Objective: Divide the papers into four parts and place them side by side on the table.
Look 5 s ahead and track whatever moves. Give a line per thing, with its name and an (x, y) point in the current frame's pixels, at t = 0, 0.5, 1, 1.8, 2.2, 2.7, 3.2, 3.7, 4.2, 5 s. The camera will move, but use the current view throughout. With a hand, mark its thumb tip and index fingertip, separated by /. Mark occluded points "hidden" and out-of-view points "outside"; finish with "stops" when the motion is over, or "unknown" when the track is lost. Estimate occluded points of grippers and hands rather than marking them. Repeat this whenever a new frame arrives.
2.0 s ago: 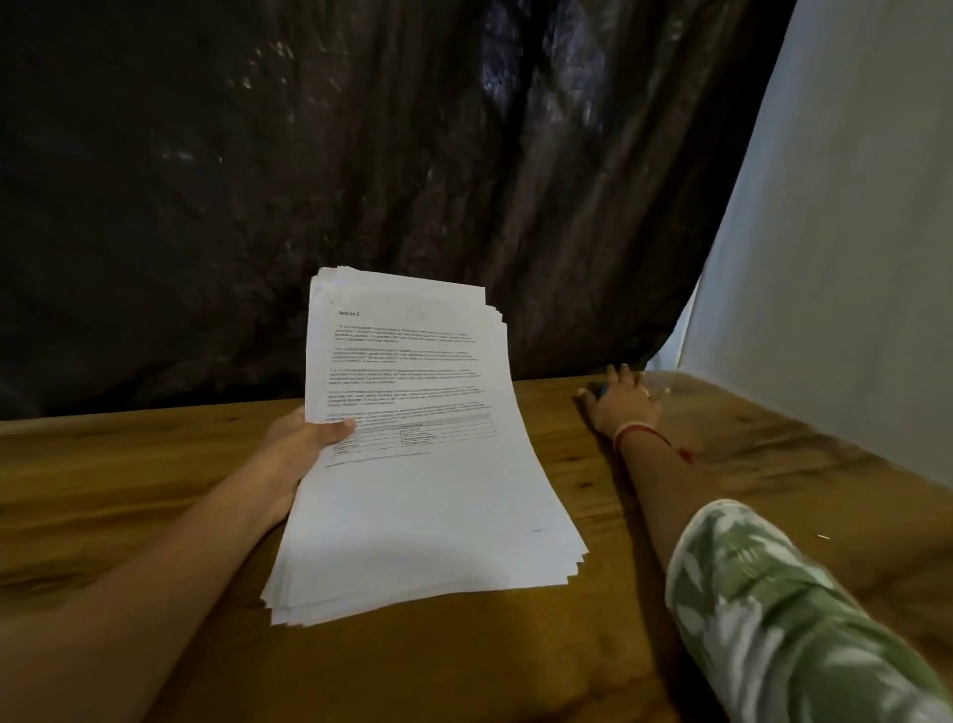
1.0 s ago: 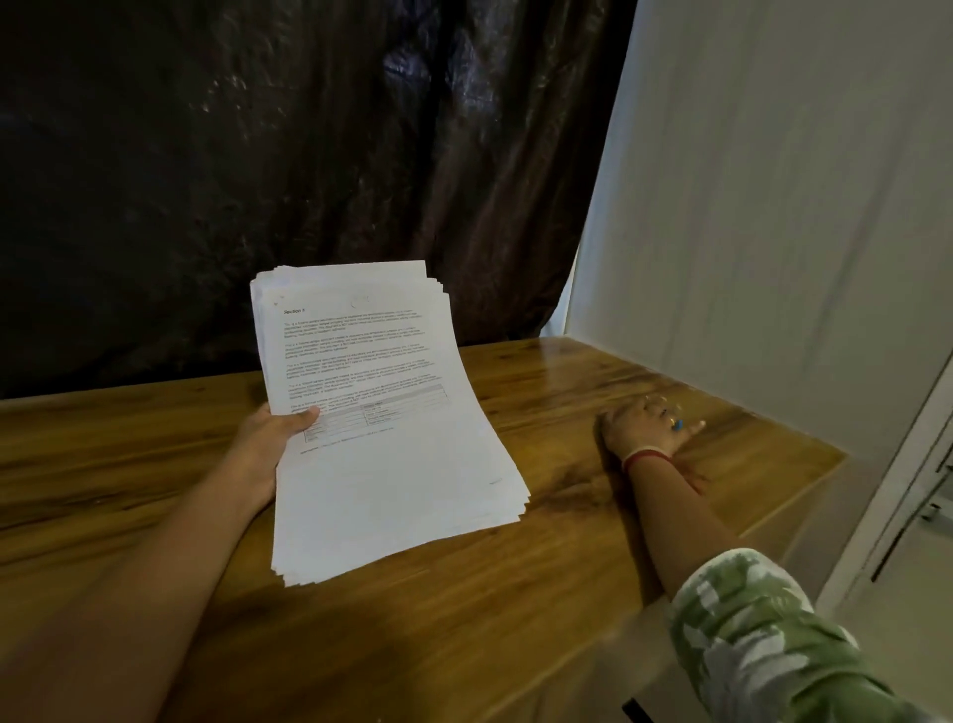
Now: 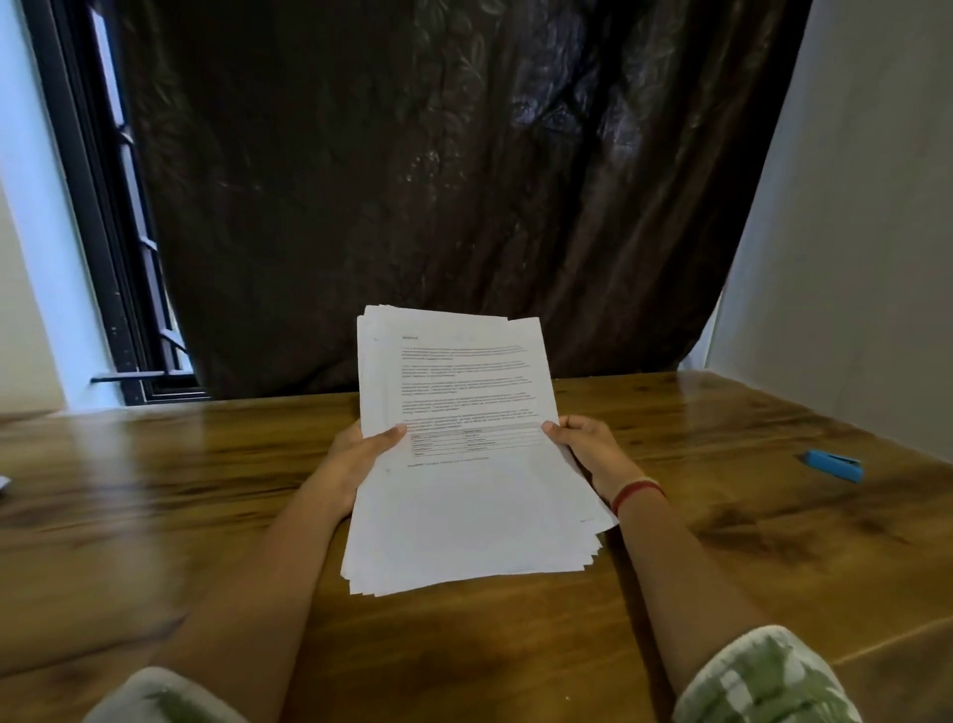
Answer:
stack of printed papers: (454, 455) (426, 456) (404, 453) (405, 445) (409, 442) (397, 446) (407, 445) (405, 443) (405, 444) (423, 443)
printed paper sheet: (488, 435) (581, 446) (589, 440) (599, 439) (607, 436) (607, 436) (607, 436) hidden hidden hidden
printed paper sheet: hidden hidden hidden hidden (419, 434) (558, 429) (604, 440) (608, 436) (608, 434) (681, 433)
left hand: (409, 432)/(407, 415) (378, 437)/(379, 428) (355, 436)/(355, 422) (352, 429)/(354, 412) (357, 429)/(359, 411) (358, 425)/(362, 411) (350, 426)/(351, 411) (349, 423)/(354, 409) (348, 422)/(352, 408) (372, 424)/(377, 406)
right hand: (537, 425)/(538, 436) (645, 444)/(659, 439) (512, 453)/(540, 444) (551, 446)/(566, 436) (479, 434)/(500, 421) (625, 414)/(637, 405) (645, 426)/(656, 405) (539, 438)/(561, 440) (539, 442)/(560, 423) (607, 443)/(621, 424)

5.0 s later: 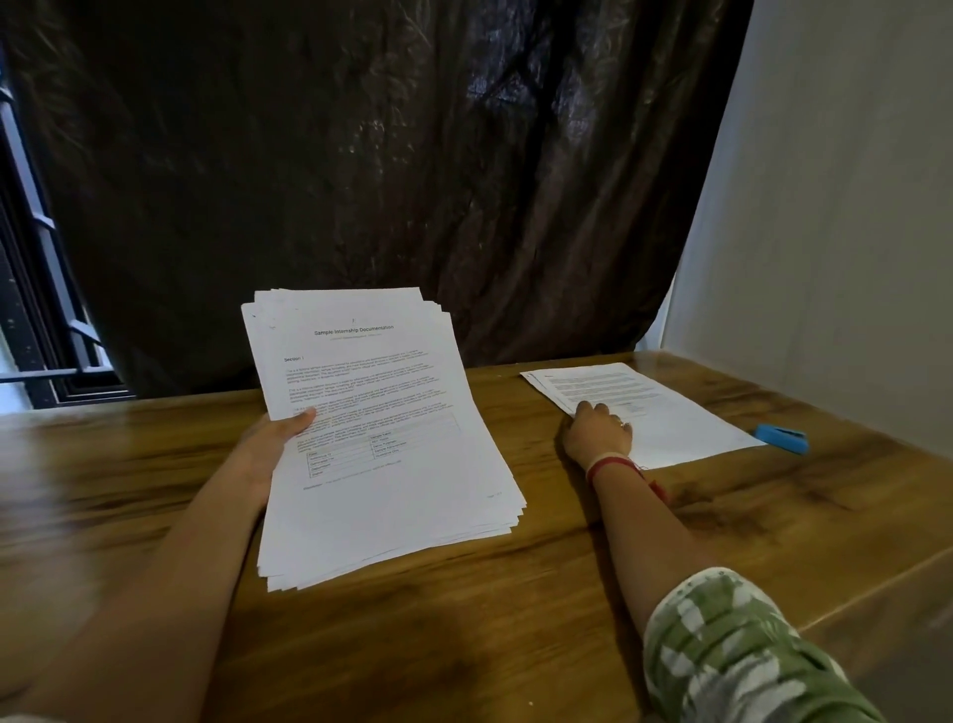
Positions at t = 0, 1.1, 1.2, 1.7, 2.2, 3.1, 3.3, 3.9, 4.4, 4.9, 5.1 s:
stack of printed papers: (377, 437) (343, 437) (319, 443) (265, 459) (290, 457) (269, 458) (280, 457) (288, 464) (285, 454) stops
printed paper sheet: hidden hidden hidden hidden (258, 467) (498, 453) (500, 458) (500, 458) hidden hidden hidden
printed paper sheet: hidden hidden hidden hidden hidden hidden hidden (298, 451) (504, 438) (506, 464) (518, 467)
left hand: (319, 419)/(325, 399) (287, 416)/(288, 408) (261, 423)/(262, 417) (187, 445)/(194, 424) (215, 442)/(224, 422) (196, 440)/(209, 421) (209, 441)/(220, 420) (219, 438)/(229, 423) (209, 436)/(220, 415) (215, 438)/(225, 418) (217, 437)/(229, 416)
right hand: (568, 427)/(582, 407) (556, 421)/(568, 399) (553, 425)/(568, 398) (434, 454)/(470, 441) (363, 441)/(394, 427) (554, 423)/(583, 387) (528, 390)/(551, 363) (402, 423)/(399, 445) (567, 411)/(581, 404) (554, 419)/(581, 400) (460, 381)/(473, 382)

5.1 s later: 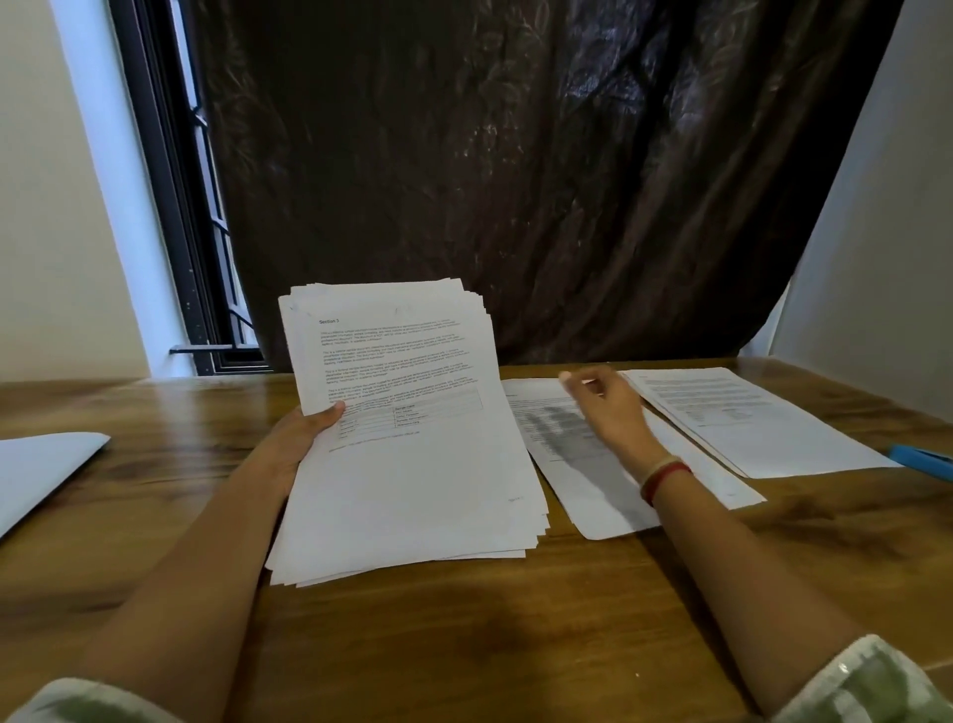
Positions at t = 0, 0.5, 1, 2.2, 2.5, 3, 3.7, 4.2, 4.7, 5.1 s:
stack of printed papers: (405, 428) (408, 439) (405, 429) (412, 437) (406, 441) (404, 421) (541, 403) (545, 429) (487, 425) (350, 444)
printed paper sheet: hidden (437, 420) (594, 439) stops
printed paper sheet: hidden hidden hidden (434, 423) (438, 413) (573, 316) (747, 359) (735, 416) stops
printed paper sheet: hidden hidden hidden hidden hidden hidden hidden hidden (534, 412) (390, 429)
left hand: (347, 407)/(356, 391) (354, 411)/(361, 395) (347, 408)/(355, 390) (351, 408)/(358, 392) (352, 409)/(361, 391) (361, 402)/(371, 381) (501, 381)/(499, 363) (502, 398)/(497, 384) (429, 402)/(428, 389) (285, 415)/(295, 404)
right hand: (562, 372)/(572, 375) (521, 405)/(516, 416) (661, 420)/(675, 410) (523, 394)/(522, 398) (535, 386)/(529, 392) (623, 389)/(620, 390) (830, 374)/(827, 386) (784, 366)/(783, 368) (563, 385)/(586, 381) (461, 403)/(466, 401)

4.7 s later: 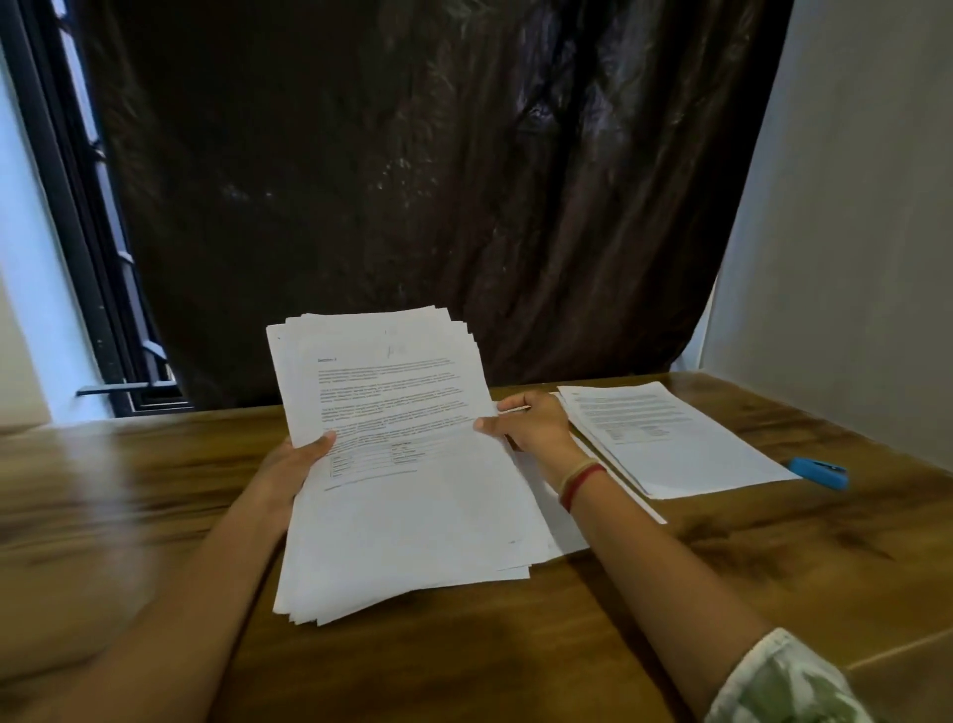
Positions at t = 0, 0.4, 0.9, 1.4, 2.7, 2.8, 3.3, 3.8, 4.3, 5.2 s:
stack of printed papers: (402, 459) (255, 488) (73, 431) (144, 434) (176, 451) (166, 446) (107, 413) (32, 372) (64, 389) (121, 415)
printed paper sheet: (414, 455) (259, 481) (334, 478) (290, 532) (257, 535) stops
printed paper sheet: hidden hidden hidden hidden (314, 439) (356, 388) (369, 398) (147, 525) (115, 560) (94, 586)
left hand: (337, 440)/(341, 426) (179, 463)/(195, 449) outside/(32, 462) (55, 453)/(73, 443) (150, 453)/(164, 447) unknown
right hand: (472, 416)/(496, 411) (370, 439)/(375, 437) (409, 451)/(415, 429) (394, 458)/(404, 436) (415, 420)/(400, 430) (433, 431)/(420, 438) (420, 412)/(431, 419) (237, 504)/(247, 471) (184, 503)/(220, 463) (171, 546)/(193, 520)

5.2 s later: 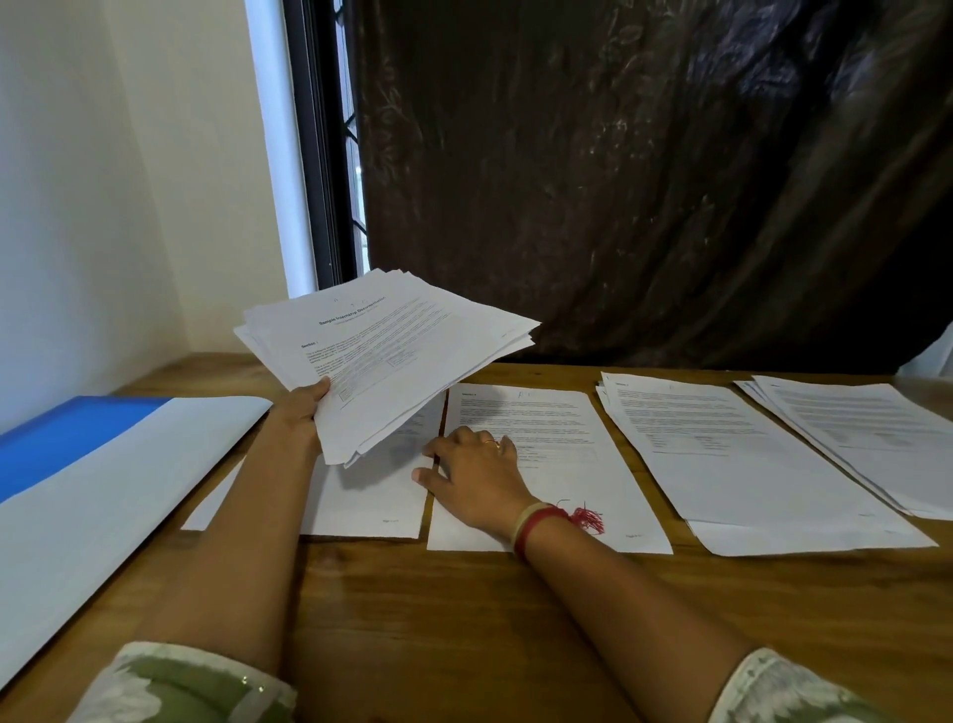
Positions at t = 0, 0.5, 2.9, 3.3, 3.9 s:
stack of printed papers: (380, 350) (440, 402) hidden (333, 328) (420, 407)
printed paper sheet: (357, 484) (254, 471) hidden hidden hidden
printed paper sheet: hidden (451, 405) (353, 453) (362, 477) (362, 477)
left hand: (339, 380)/(356, 382) (375, 379)/(387, 371) unknown
right hand: (417, 464)/(424, 447) (545, 354)/(522, 374) (421, 432)/(436, 400) (440, 398)/(448, 396) (494, 394)/(510, 399)

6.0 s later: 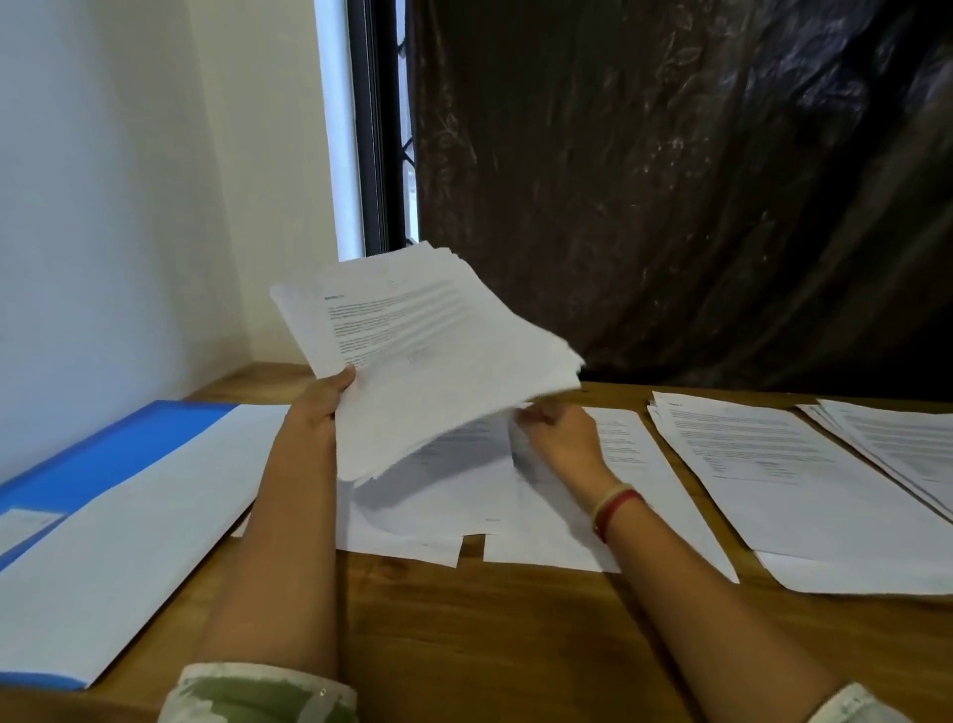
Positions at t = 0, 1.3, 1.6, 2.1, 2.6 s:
stack of printed papers: (424, 350) (595, 333) (557, 345) (523, 360) (494, 408)
printed paper sheet: (444, 477) (438, 454) (412, 456) (405, 470) (361, 484)
left hand: (359, 366)/(375, 368) (428, 466)/(358, 429) (391, 471)/(352, 433) (384, 445)/(382, 420) (436, 413)/(441, 396)
right hand: (513, 414)/(519, 418) (588, 399)/(587, 404) (588, 401)/(587, 396) (568, 405)/(566, 397) (553, 403)/(551, 394)

